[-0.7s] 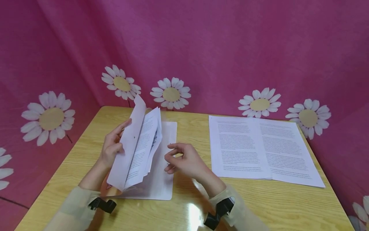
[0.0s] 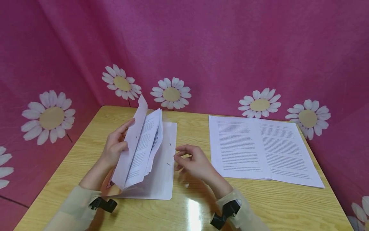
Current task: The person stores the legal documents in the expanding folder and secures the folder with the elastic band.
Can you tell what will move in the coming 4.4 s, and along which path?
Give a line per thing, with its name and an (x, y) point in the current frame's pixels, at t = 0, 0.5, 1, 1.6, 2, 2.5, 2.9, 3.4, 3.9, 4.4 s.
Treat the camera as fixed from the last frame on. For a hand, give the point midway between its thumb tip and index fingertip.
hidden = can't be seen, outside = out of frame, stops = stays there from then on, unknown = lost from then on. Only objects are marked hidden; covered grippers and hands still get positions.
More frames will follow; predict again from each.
right hand: (177, 152) (189, 151) (205, 150) (170, 155) (163, 154) (161, 148) (157, 152) (151, 156) (171, 151) (221, 139)

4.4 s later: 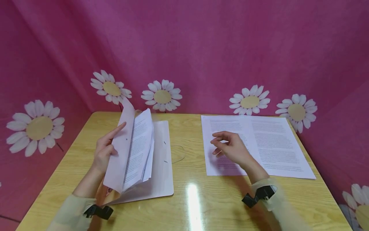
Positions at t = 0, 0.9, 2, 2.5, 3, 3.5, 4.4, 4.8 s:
stack of printed documents: (229, 144) (231, 145) (228, 146) (215, 136) (194, 140) (186, 144) (192, 143) (193, 146)
right hand: (213, 138) (247, 142) (245, 136) (236, 127) (215, 127) (208, 131) (212, 130) (211, 132)

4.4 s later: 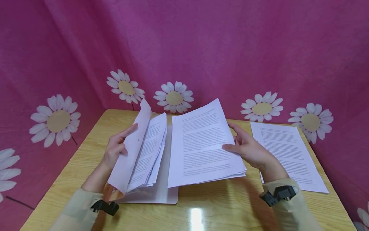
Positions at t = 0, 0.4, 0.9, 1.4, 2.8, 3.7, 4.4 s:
stack of printed documents: (204, 146) (204, 148) (205, 149) (205, 148) (193, 148) (181, 151) (177, 152)
right hand: (223, 134) (223, 135) (224, 135) (224, 135) (212, 133) (199, 140) (196, 140)

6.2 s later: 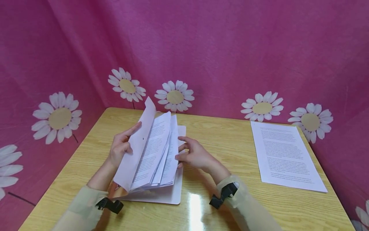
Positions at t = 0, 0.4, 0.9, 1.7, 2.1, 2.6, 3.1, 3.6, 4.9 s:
right hand: (179, 146) (181, 147) (179, 143) (176, 145) (176, 146) (196, 148) (245, 146) (292, 152) (298, 166)

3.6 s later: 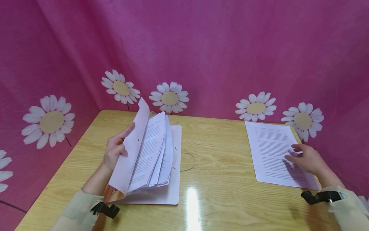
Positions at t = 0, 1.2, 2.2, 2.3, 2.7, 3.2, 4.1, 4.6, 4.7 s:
stack of printed documents: (280, 153) (278, 159) (270, 160) (270, 157) (261, 151) (238, 150) (213, 150) (208, 150) (208, 150)
right hand: (286, 151) (292, 164) (286, 152) (286, 150) (279, 145) (258, 141) (233, 138) (229, 138) (228, 138)

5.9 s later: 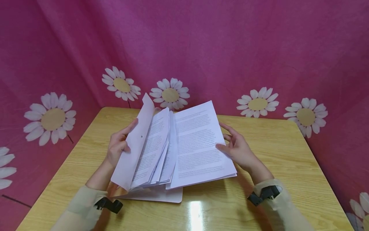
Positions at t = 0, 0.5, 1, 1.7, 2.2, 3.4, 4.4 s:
stack of printed documents: (198, 146) (191, 145) (186, 148) (184, 150) (183, 150) (181, 152) (180, 153)
right hand: (218, 134) (213, 135) (206, 140) (198, 143) (191, 143) (187, 145) (186, 147)

